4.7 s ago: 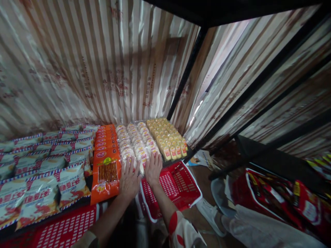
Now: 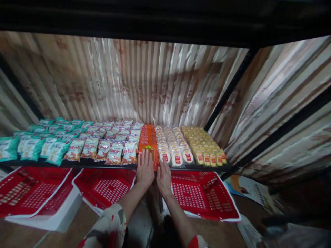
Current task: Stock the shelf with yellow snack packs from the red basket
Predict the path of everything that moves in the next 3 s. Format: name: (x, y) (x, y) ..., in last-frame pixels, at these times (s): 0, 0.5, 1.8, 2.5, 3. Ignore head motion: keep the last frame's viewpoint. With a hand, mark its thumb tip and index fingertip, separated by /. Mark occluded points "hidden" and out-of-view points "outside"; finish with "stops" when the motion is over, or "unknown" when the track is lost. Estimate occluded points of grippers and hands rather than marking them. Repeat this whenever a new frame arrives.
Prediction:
white shrimp snack bag with striped edges: (114, 154) (114, 154) (123, 150) stops
left hand: (152, 166)/(151, 155) (129, 161)/(130, 150) (116, 158)/(117, 147) (111, 160)/(110, 148) (105, 158)/(108, 148)
right hand: (159, 168)/(159, 161) (134, 157)/(138, 151) unknown

